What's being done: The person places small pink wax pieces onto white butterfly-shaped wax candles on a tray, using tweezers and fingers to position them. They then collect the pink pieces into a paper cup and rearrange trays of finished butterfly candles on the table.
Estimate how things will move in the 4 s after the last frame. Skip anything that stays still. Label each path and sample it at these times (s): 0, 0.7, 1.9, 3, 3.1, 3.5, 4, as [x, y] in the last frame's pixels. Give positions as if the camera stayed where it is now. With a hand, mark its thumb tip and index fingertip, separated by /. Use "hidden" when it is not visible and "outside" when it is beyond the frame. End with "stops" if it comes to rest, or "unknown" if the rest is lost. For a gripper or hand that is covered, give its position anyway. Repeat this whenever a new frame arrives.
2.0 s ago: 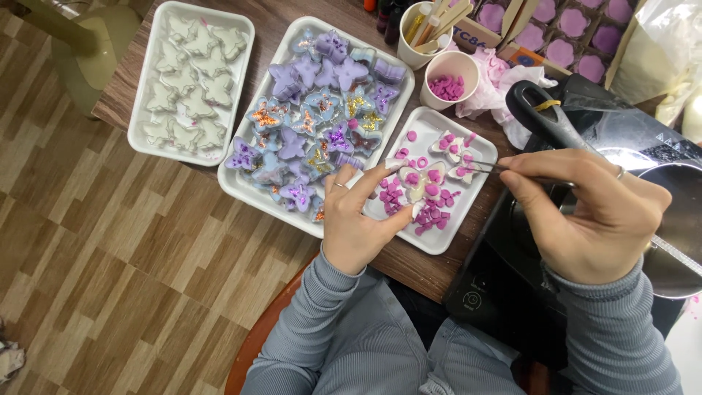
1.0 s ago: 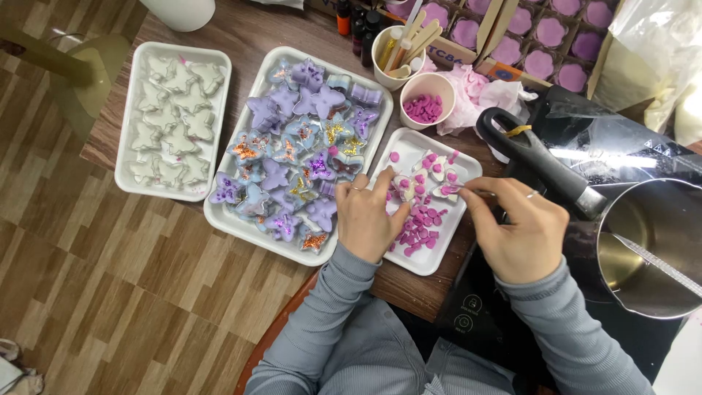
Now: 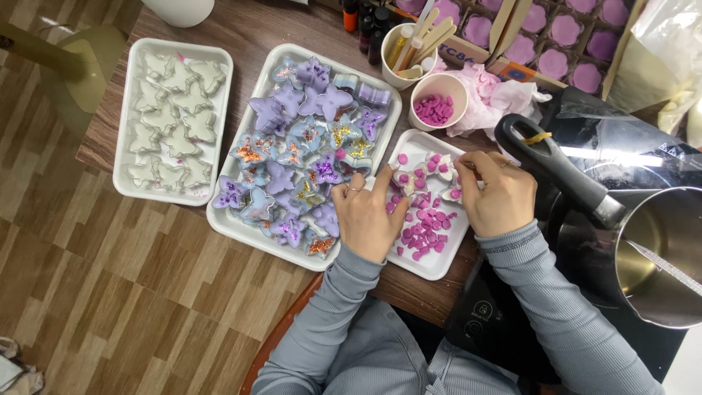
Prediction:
metal tweezers: hidden hidden hidden [455, 201] [450, 204] [448, 215] [462, 211]
left hand: [408, 201]/[389, 167] [407, 202]/[386, 167] [399, 192]/[376, 158] [411, 192]/[391, 165] [410, 193]/[390, 166] [411, 193]/[390, 164] [406, 196]/[393, 171]
right hand: [459, 167]/[463, 160] [442, 179]/[448, 170] [443, 174]/[448, 165] [459, 203]/[465, 197] [457, 207]/[462, 201] [458, 222]/[457, 211] [476, 220]/[475, 207]

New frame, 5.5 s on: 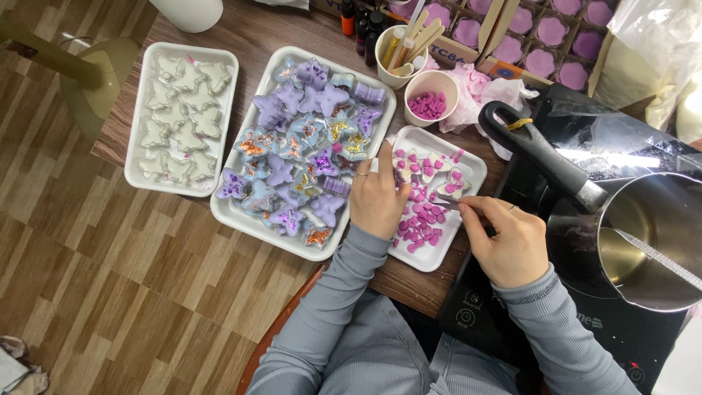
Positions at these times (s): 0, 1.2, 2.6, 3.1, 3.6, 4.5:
metal tweezers: [448, 203] [412, 193] hidden [406, 227] stops
white butterfly candle with pink dots: [405, 167] [366, 184] [329, 154] [310, 75] [316, 47] [313, 55]
left hand: [407, 185]/[382, 140] [371, 203]/[342, 165] [334, 181]/[312, 137] [303, 120]/[272, 70] [288, 72]/[295, 53] [302, 88]/[303, 68]
right hand: [462, 209]/[464, 200] [415, 199]/[417, 189] [345, 179]/[349, 135] [321, 96]/[330, 63] [323, 62]/[335, 43] [330, 56]/[336, 59]

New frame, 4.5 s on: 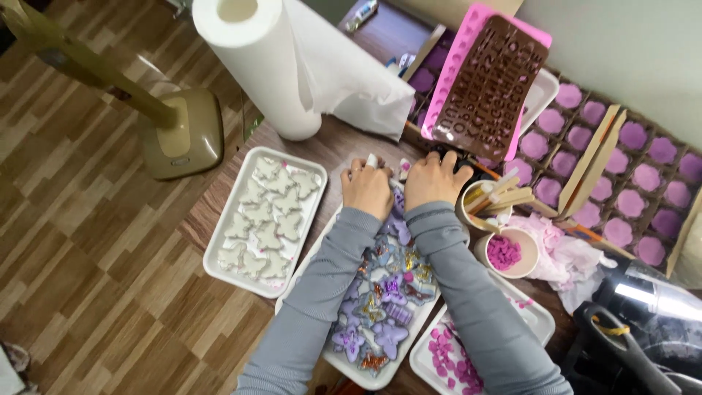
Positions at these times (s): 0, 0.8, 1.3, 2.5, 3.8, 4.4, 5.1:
white butterfly candle with pink dots: [407, 168] [400, 186] stops
white butterfly candle with pink dots: hidden hidden hidden [480, 332] [361, 171] [371, 164] [362, 174]
white butterfly candle with pink dots: hidden hidden hidden [507, 334] [405, 210] [409, 204] [396, 199]
left hand: [387, 192]/[391, 173] [393, 291]/[403, 265] [448, 342]/[458, 320] [475, 335]/[472, 286] [368, 183]/[354, 149] [373, 172]/[362, 142] [343, 199]/[355, 187]
right hand: [421, 171]/[424, 173] [434, 287]/[438, 278] [494, 344]/[501, 325] [498, 354]/[518, 325] [400, 226]/[414, 197] [404, 220]/[420, 194] [391, 219]/[402, 189]

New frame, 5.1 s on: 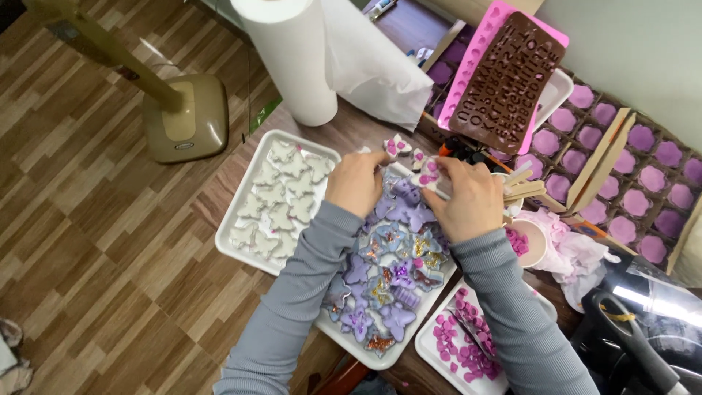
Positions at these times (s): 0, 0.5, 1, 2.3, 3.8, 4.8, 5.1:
metal tweezers: [467, 329] [467, 329] [467, 329] [467, 329] [503, 293] [509, 306] [509, 306]
white butterfly candle with pink dots: [397, 146] [387, 153] [375, 149] [362, 135] stops
handful of pink wax pieces: hidden hidden hidden hidden [484, 354] [459, 343] [458, 336]
left hand: [376, 170]/[388, 158] [367, 192]/[364, 171] [362, 190]/[359, 183] [401, 252]/[403, 226] [450, 338]/[450, 312] [439, 339]/[446, 320] [451, 355]/[452, 320]
right hand: [424, 191]/[438, 162] [384, 167]/[392, 141] [372, 164]/[382, 141] [454, 247]/[448, 230] [522, 321]/[522, 311] [462, 359]/[459, 313] [466, 343]/[460, 312]

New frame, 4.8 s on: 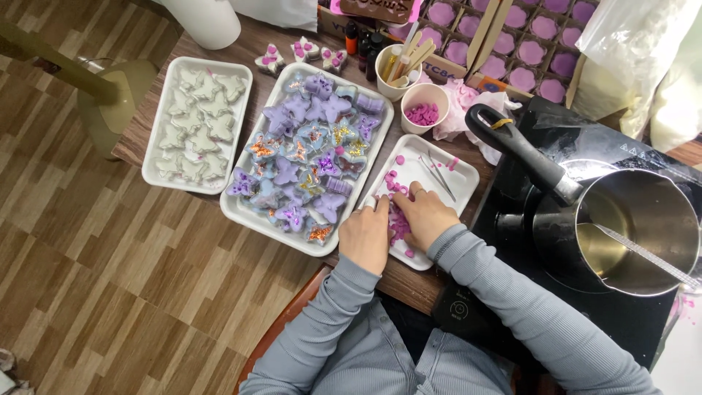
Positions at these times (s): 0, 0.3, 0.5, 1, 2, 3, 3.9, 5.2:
paper cup of pink wax pieces: [423, 108] [423, 108] [423, 108] [423, 108] [419, 108] [398, 156] [372, 187] [381, 189]
handful of pink wax pieces: [399, 219] [399, 215] [406, 212] [429, 170] [416, 111] hidden hidden hidden
left hand: [380, 220]/[381, 200] [391, 229]/[384, 196] [394, 208]/[384, 177] [402, 169]/[393, 143] [378, 160]/[373, 131] [395, 195]/[372, 142] [377, 201]/[356, 166] [384, 207]/[363, 166]
right hand: [409, 237]/[397, 197] [411, 224]/[400, 198] [412, 219]/[408, 204] [421, 180]/[422, 168] [417, 110]/[412, 104] [413, 176]/[413, 167] [400, 203]/[395, 173] [402, 214]/[398, 199]

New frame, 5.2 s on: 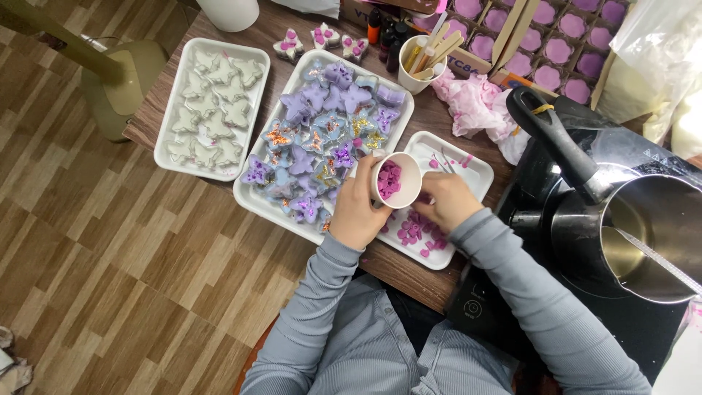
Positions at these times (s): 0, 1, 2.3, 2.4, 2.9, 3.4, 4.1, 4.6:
metal tweezers: [444, 161] [444, 161] [444, 161] [444, 161] [444, 161] [444, 161] [463, 154] [463, 142]
paper cup of pink wax pieces: [396, 180] [401, 180] [390, 177] [393, 178] [400, 181] [408, 177] [431, 158] [432, 152]
left hand: [398, 199]/[379, 156] [408, 200]/[386, 157] [396, 199]/[373, 155] [397, 199]/[374, 156] [408, 202]/[386, 161] [418, 193]/[396, 156] [432, 183]/[413, 134] [428, 182]/[411, 130]
right hand: [415, 207]/[411, 191] [441, 170]/[445, 154] [429, 173]/[431, 165] [427, 172]/[427, 165] [431, 168]/[434, 154] [448, 170]/[453, 155] [463, 178]/[464, 170] [468, 158]/[473, 150]

